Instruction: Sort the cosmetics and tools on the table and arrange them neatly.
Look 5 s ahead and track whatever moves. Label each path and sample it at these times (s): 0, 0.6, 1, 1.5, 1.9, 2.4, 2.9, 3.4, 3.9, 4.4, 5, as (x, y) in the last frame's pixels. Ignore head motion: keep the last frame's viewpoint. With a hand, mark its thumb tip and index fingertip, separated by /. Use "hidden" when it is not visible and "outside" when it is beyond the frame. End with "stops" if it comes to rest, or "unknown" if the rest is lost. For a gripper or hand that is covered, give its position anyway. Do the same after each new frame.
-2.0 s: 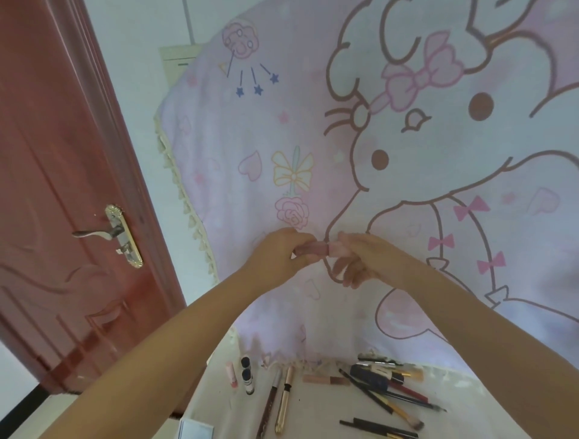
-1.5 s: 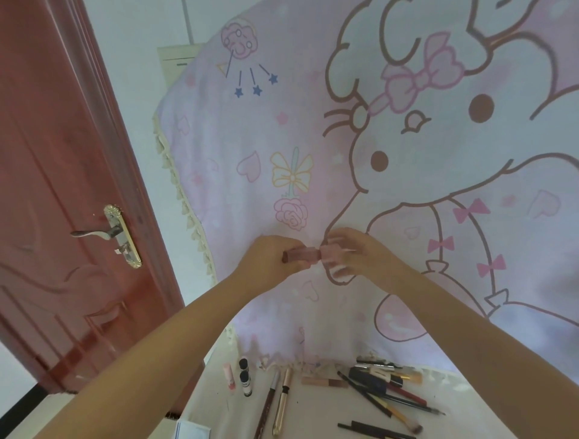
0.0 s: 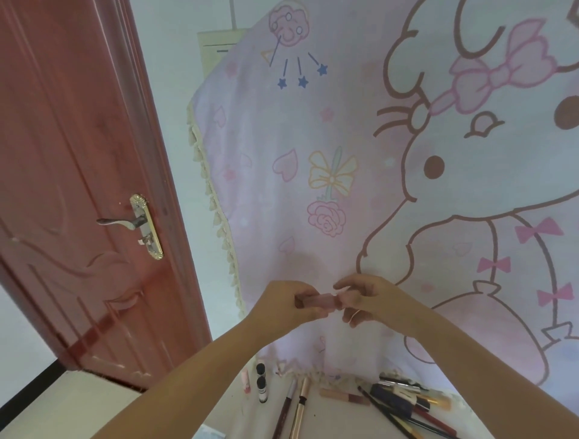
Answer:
pink lip gloss bottle: (327, 300) (271, 367) (262, 380) (251, 394) (243, 405) stops
peach and brown lip gloss tube: (344, 396) (344, 396) hidden hidden hidden (334, 390) (352, 402) (426, 348) (405, 302) (408, 295) (407, 298)
left hand: (329, 308)/(323, 303) (234, 357)/(231, 361) (167, 426)/(169, 433) (177, 423)/(179, 420) (204, 401)/(206, 383) (298, 402)/(300, 376) (336, 401)/(332, 386) (404, 342)/(402, 363) (383, 295)/(380, 312) (393, 295)/(389, 292) (388, 287)/(381, 293)
right hand: (335, 299)/(330, 292) (264, 371)/(272, 363) (237, 389)/(234, 396) (264, 418)/(248, 411) (271, 394)/(266, 392) (351, 403)/(349, 392) (359, 398)/(354, 403) (445, 315)/(434, 317) (423, 309)/(420, 292) (437, 295)/(428, 288) (435, 293)/(423, 297)

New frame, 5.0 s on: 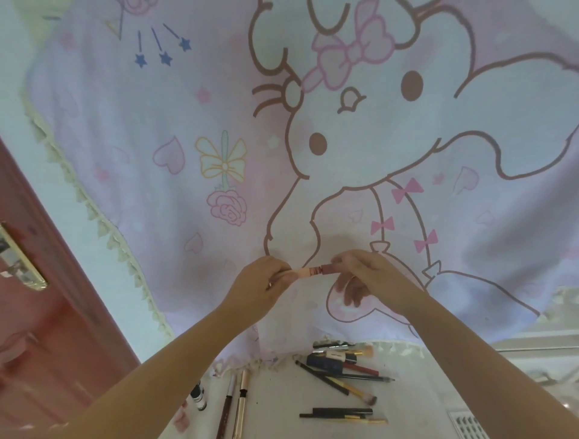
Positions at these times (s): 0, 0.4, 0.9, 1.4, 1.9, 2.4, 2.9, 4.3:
peach and brown lip gloss tube: (312, 271) (310, 278) (301, 290) (272, 393) (250, 411) (254, 400) stops
black eyeliner pen: (342, 411) (342, 411) (342, 411) (342, 411) (341, 415) (341, 418) (340, 421) (305, 372)
left hand: (295, 265)/(292, 271) (292, 269)/(291, 273) (281, 284)/(279, 293) (217, 371)/(214, 357) (217, 407)/(214, 388) (307, 409)/(301, 403) (311, 406)/(313, 403) (293, 372)/(283, 385)
right hand: (336, 261)/(326, 267) (334, 269)/(324, 260) (319, 287)/(313, 289) (285, 373)/(285, 376) (255, 388)/(257, 378) (363, 405)/(359, 399) outside/(364, 423) (336, 353)/(329, 352)

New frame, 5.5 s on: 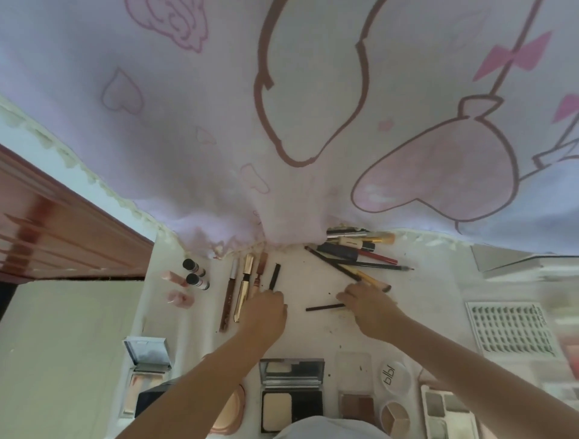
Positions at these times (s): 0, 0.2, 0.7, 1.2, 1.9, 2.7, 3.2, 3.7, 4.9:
long black eyebrow pencil: (371, 265) (371, 265) (371, 265) (371, 265) (371, 265) (371, 265) (378, 272) (375, 266) (398, 293)
bunch of makeup brushes: (344, 305) (347, 308) (378, 296) (395, 257) (411, 237) (468, 331) stops
left hand: (285, 295)/(277, 293) (307, 296)/(299, 295) (325, 292)/(317, 265) (326, 300)/(315, 267) (321, 305)/(313, 269) (342, 298)/(335, 284) (336, 296)/(331, 273) (338, 285)/(330, 252) (374, 281)/(346, 296)
right hand: (353, 304)/(332, 289) (356, 305)/(343, 293) (378, 296)/(370, 288) (396, 263)/(389, 255) (404, 241)/(409, 240) (438, 286)/(426, 281) (426, 298)/(420, 282) (422, 274)/(409, 270) (407, 288)/(414, 297)

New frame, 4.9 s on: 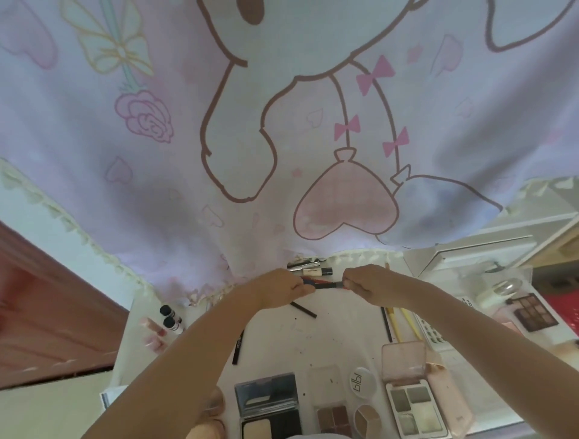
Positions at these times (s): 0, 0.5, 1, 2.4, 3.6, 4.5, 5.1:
long black eyebrow pencil: (327, 285) (313, 233) (262, 235) (279, 240) (259, 305) (247, 309) (240, 345)
slim black makeup pen: (301, 309) (301, 309) (301, 309) (301, 309) (301, 309) (285, 300) (285, 283)
left hand: (314, 285)/(293, 299) (303, 228)/(291, 235) (249, 237)/(238, 251) (272, 238)/(254, 256) (258, 315)/(252, 320) (250, 315)/(243, 323) (265, 317)/(258, 281)
right hand: (337, 284)/(345, 291) (320, 235)/(330, 230) (337, 237)/(347, 230) (319, 236)/(307, 220) (277, 290)/(276, 294) (285, 300)/(287, 294) (300, 288)/(303, 291)

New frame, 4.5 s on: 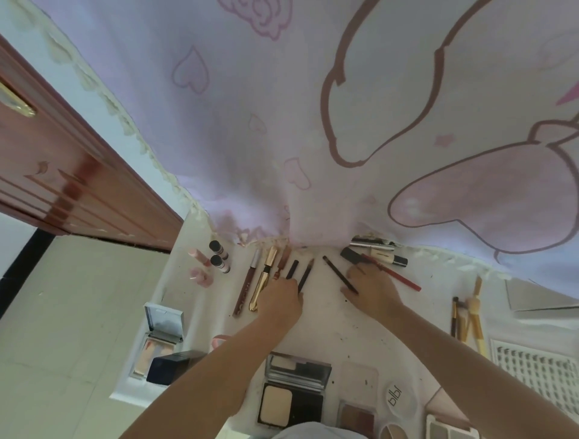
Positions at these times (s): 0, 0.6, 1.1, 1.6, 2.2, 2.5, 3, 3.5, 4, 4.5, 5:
long black eyebrow pencil: (302, 283) (291, 340) stops
slim black makeup pen: (340, 275) (356, 273) (361, 278) (360, 293) (284, 267) (344, 284) (343, 284) (342, 295) (321, 296) (311, 289) (296, 305)
dark navy makeup stick: (356, 259) (356, 259) (356, 259) (356, 259) (356, 259) (356, 259) (356, 259) (356, 259) (358, 265) (359, 271) (360, 277)
left hand: (300, 283)/(290, 285) (318, 296)/(324, 256) (330, 276)/(323, 279) (341, 277)/(349, 260) (262, 268)/(261, 272) (313, 274)/(304, 275) (308, 280)/(299, 281) (312, 292)/(307, 291) (311, 308)/(300, 303) (297, 306)/(293, 306) (329, 293)/(328, 271)
right hand: (343, 279)/(346, 271) (373, 286)/(376, 291) (396, 283)/(387, 282) (390, 287)/(390, 295) (496, 278)/(488, 283) (401, 283)/(392, 275) (384, 284)/(374, 276) (373, 288)/(365, 284) (337, 274)/(326, 265) (351, 272)/(347, 251) (367, 284)/(367, 281)

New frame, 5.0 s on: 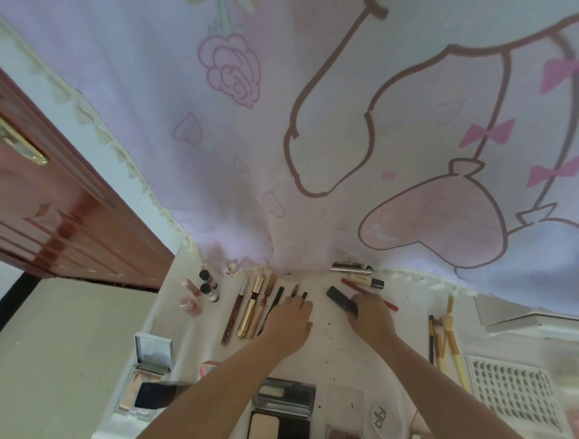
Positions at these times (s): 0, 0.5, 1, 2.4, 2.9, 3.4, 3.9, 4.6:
dark navy makeup stick: (343, 300) (341, 318) (310, 317) (213, 314) (201, 320) (205, 315) stops
left hand: (312, 314)/(311, 295) (331, 319)/(327, 316) (312, 321)/(313, 313) (155, 308)/(160, 302) (157, 308)/(163, 307) (152, 305)/(161, 300) (247, 299)/(256, 276) (337, 338)/(330, 302)
right hand: (348, 305)/(349, 304) (349, 322)/(347, 314) (365, 321)/(361, 302) (222, 306)/(221, 298) (205, 315)/(209, 309) (201, 318)/(211, 301) (310, 315)/(318, 302) (382, 282)/(379, 274)

